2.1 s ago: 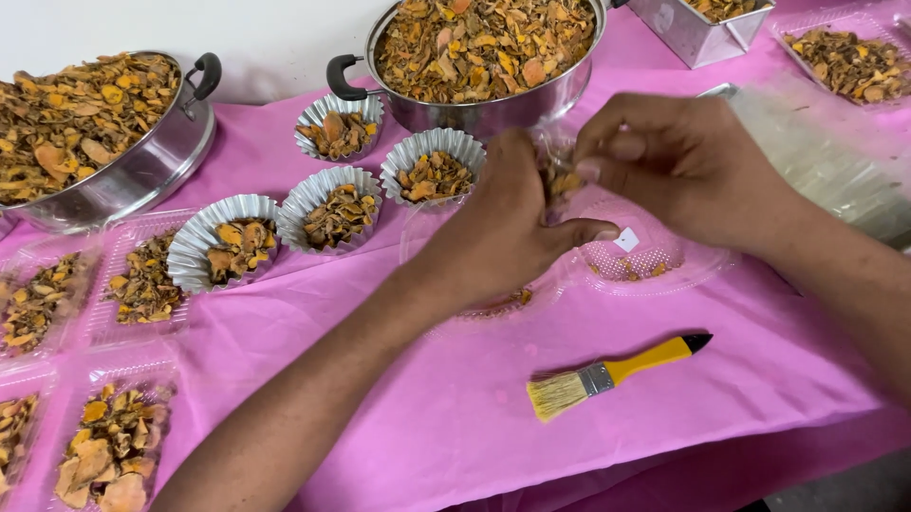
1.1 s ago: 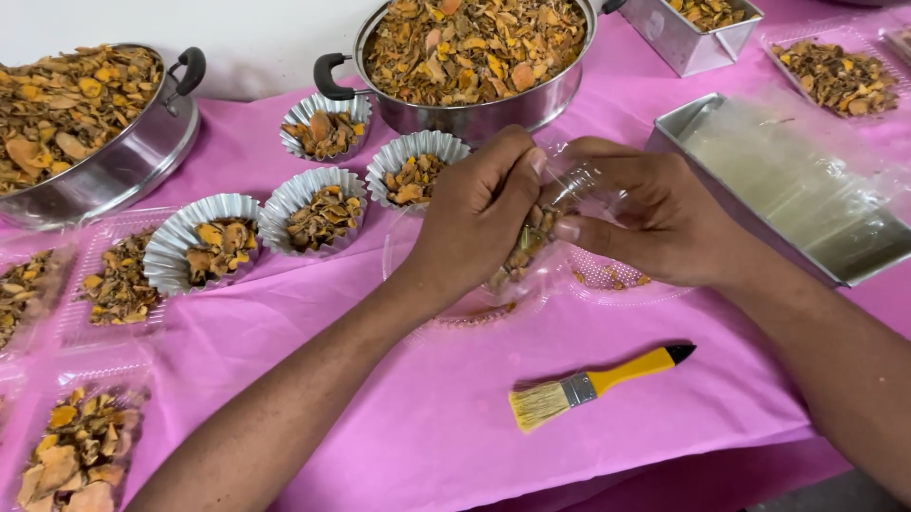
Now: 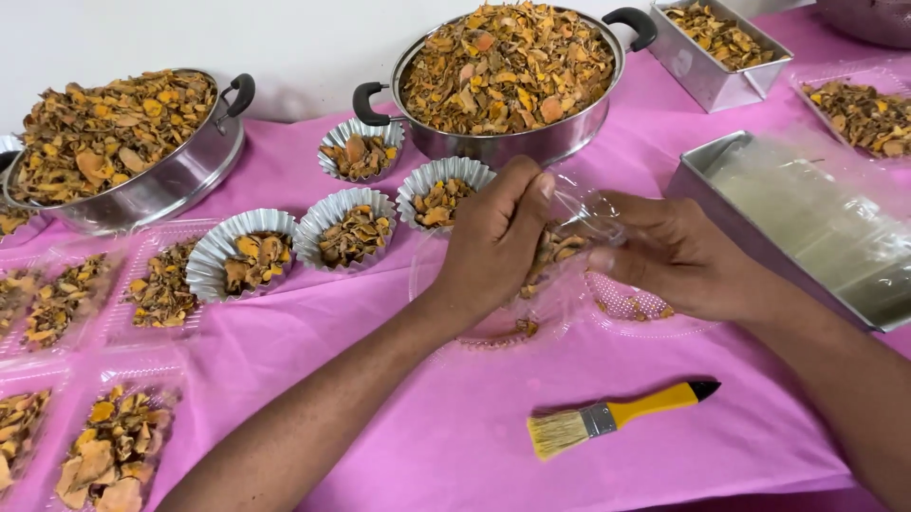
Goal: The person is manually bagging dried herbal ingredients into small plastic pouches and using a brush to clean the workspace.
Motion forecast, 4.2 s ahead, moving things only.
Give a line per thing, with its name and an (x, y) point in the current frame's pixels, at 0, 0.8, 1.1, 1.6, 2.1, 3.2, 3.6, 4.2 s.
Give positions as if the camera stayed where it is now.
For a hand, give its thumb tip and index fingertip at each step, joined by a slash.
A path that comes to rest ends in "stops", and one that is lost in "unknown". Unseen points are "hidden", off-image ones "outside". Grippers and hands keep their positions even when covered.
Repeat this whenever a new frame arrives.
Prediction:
clear plastic pouch of dried herbs: (562, 245) (575, 246) (573, 245) (592, 254) (570, 249) (578, 242) (586, 251) (603, 274)
left hand: (548, 185)/(540, 216) (561, 192)/(556, 216) (553, 190)/(548, 213) (578, 210)/(567, 229) (552, 191)/(550, 213) (555, 204)/(554, 220) (566, 200)/(560, 220) (596, 224)/(577, 227)
right hand: (589, 261)/(556, 244) (609, 262)/(588, 247) (609, 251)/(623, 212) (586, 286)/(564, 270) (601, 260)/(597, 212) (586, 256)/(573, 250) (589, 268)/(575, 246) (626, 210)/(617, 208)

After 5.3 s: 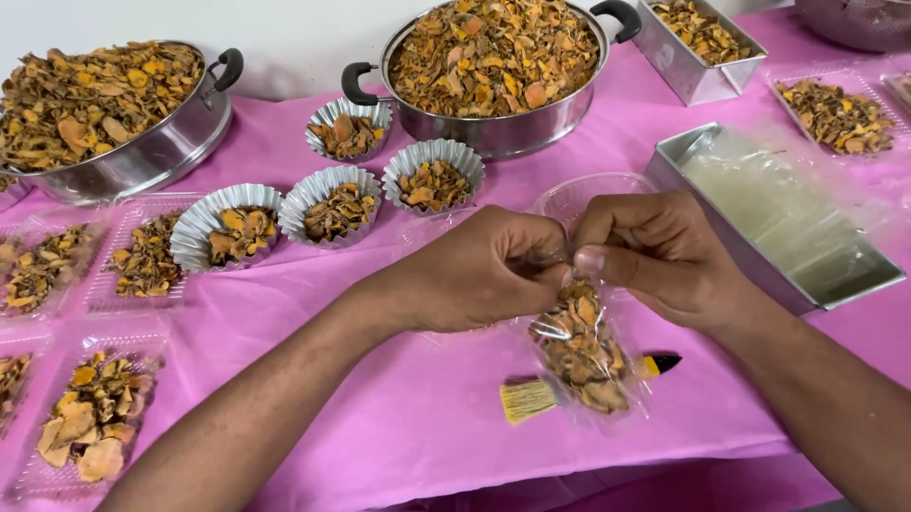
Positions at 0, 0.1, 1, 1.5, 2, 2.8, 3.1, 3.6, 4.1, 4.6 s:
clear plastic pouch of dried herbs: (581, 341) (580, 349) (566, 299) (550, 342) (567, 354) (562, 339) (573, 339) (557, 351) (532, 350) (549, 351)
left hand: (575, 291)/(553, 298) (570, 299)/(547, 306) (533, 257)/(508, 280) (546, 305)/(510, 314) (557, 300)/(535, 311) (540, 284)/(519, 303) (534, 289)/(513, 301) (552, 297)/(529, 308) (529, 309)/(503, 310) (541, 307)/(512, 318)
right hand: (576, 257)/(582, 271) (570, 265)/(576, 279) (615, 232)/(611, 234) (572, 302)/(560, 300) (573, 297)/(559, 304) (577, 286)/(574, 287) (580, 284)/(579, 286) (566, 291)/(562, 294) (558, 289)/(557, 288) (556, 292)/(557, 297)

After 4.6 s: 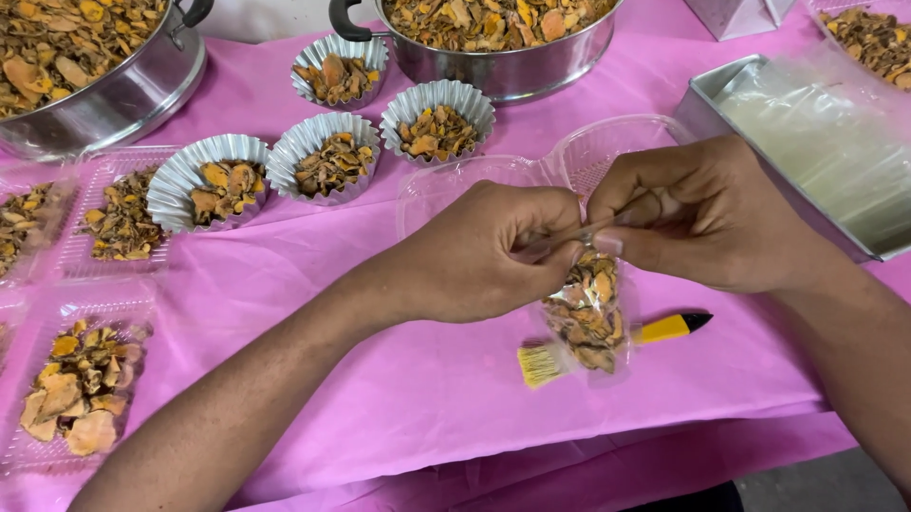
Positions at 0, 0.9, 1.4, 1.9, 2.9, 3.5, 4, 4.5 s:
clear plastic pouch of dried herbs: (587, 306) (606, 278) (603, 266) (570, 291) (600, 465) hidden hidden outside
left hand: (576, 257)/(546, 269) (571, 251)/(532, 262) (563, 251)/(535, 250) (560, 258)/(534, 256) (651, 422)/(610, 418) outside outside outside/(731, 375)
right hand: (593, 240)/(595, 246) (598, 214)/(610, 216) (595, 213)/(591, 212) (583, 229)/(581, 226) (657, 458)/(700, 466) unknown

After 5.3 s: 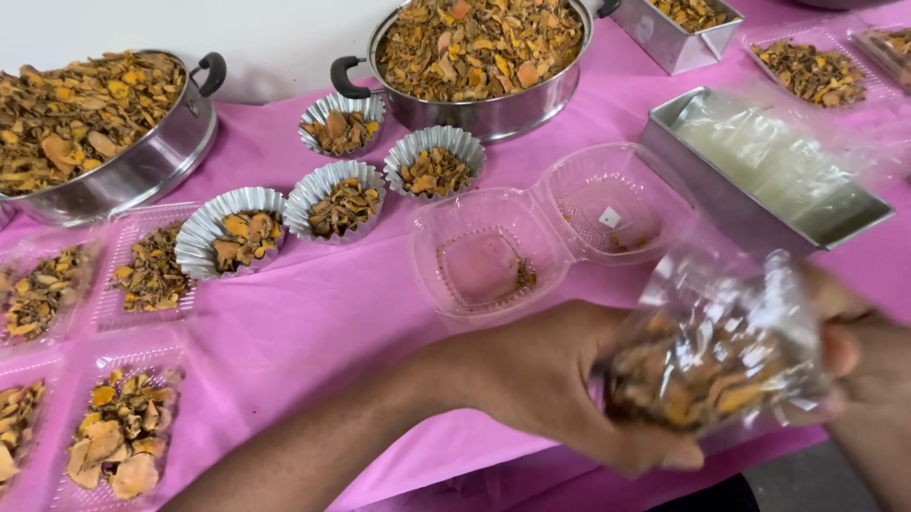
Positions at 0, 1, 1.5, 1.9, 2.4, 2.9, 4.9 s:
clear plastic pouch of dried herbs: (712, 356) (671, 96) (594, 83) (588, 82) (581, 81) stops
fluted metal cup: (434, 164) (434, 164) (434, 164) (434, 164) (434, 164) (434, 162) (479, 227)
portion of dried herb pieces: (434, 172) (434, 172) (434, 172) (434, 172) (434, 172) (435, 170) (487, 274)
left hand: (674, 448)/(723, 359) (645, 353)/(622, 277) (618, 386)/(620, 366) (620, 390)/(619, 362) (617, 374)/(602, 375) (622, 377)/(612, 354) (306, 183)/(319, 170)
right hand: (854, 343)/(828, 383) (739, 36)/(728, 41) (624, 63)/(615, 56) (622, 70)/(606, 17) (551, 185)/(527, 174) (459, 144)/(472, 141) (544, 221)/(511, 209)

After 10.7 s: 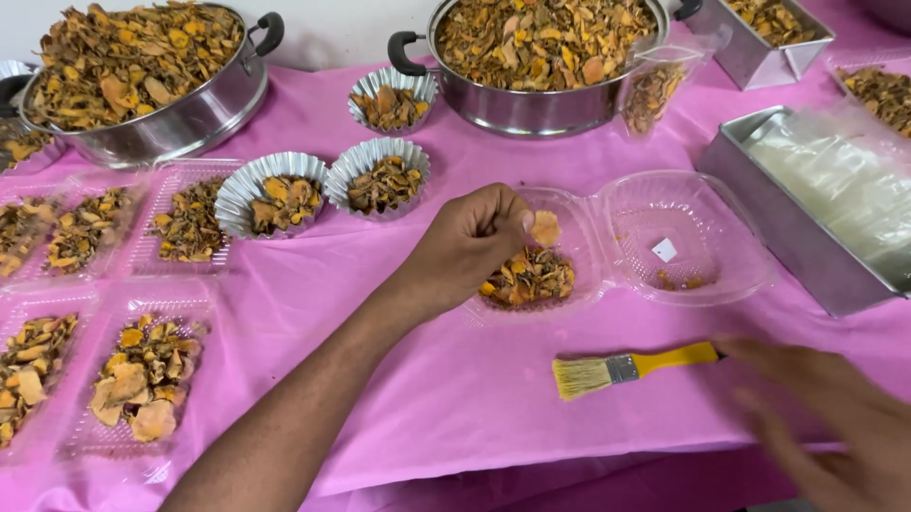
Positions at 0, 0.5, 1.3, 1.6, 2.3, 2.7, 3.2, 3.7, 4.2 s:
yellow-handled paintbrush: (641, 366) (663, 318) (607, 148) (642, 155) (658, 159) (632, 139) (620, 159) (576, 148) (552, 217)
round dried orange herb slice: (544, 228) (546, 229) (508, 203) (496, 184) hidden hidden (572, 225) (564, 194) (550, 242)
left hand: (528, 230)/(505, 240) (533, 221)/(510, 241) (497, 196)/(485, 216) (473, 207)/(477, 198) (549, 249)/(550, 272) (547, 252)/(522, 270) (567, 227)/(566, 226) (515, 223)/(511, 239) (525, 260)/(542, 260)

